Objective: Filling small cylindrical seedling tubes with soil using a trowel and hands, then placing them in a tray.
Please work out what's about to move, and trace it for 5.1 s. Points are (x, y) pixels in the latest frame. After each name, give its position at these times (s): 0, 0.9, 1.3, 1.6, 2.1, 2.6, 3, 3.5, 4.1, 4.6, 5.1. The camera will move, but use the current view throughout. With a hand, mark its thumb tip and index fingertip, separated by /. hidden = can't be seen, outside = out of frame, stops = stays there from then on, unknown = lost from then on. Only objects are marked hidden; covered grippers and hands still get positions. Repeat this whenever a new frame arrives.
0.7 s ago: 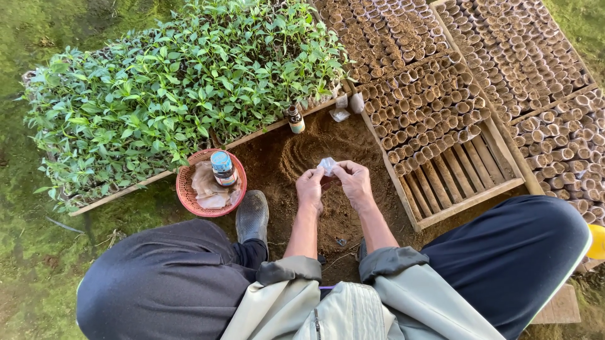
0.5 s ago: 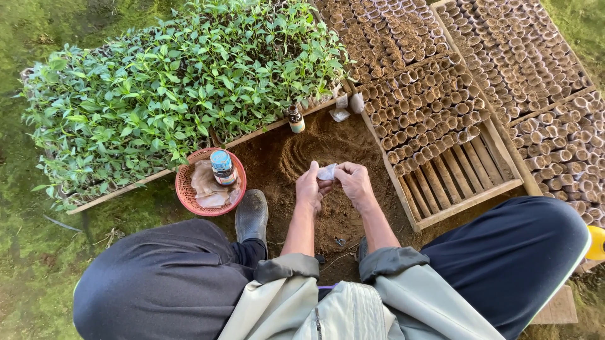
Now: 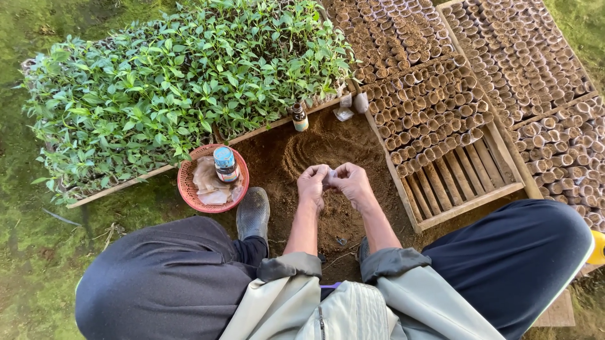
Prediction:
small translucent plastic seedling tube: (331, 175) (324, 173) (316, 168) (307, 163) (306, 159) (303, 156) (302, 156) (313, 163) (320, 166) (325, 157) (322, 162)
left hand: (325, 166)/(325, 167) (318, 165)/(319, 168) (310, 163)/(311, 164) (298, 158)/(301, 157) (296, 154)/(301, 154) (294, 153)/(298, 153) (292, 152)/(297, 151) (302, 158)/(305, 157) (316, 165)/(311, 157) (331, 163)/(325, 153) (317, 168)/(318, 166)
right hand: (327, 180)/(334, 175) (328, 171)/(329, 171) (317, 156)/(317, 162) (335, 148)/(344, 140) (322, 124)/(334, 109) (301, 163)/(300, 146) (320, 173)/(319, 168) (317, 164)/(325, 159) (323, 166)/(323, 167) (323, 159)/(327, 160) (323, 167)/(327, 165)

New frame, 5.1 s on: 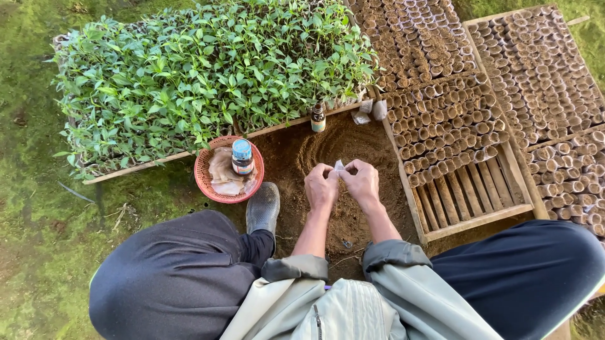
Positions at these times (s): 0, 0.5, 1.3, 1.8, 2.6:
right hand: (339, 174)/(343, 173) (342, 171)/(341, 168) (350, 169)/(346, 163) (350, 170)/(345, 165) (352, 179)/(344, 169)

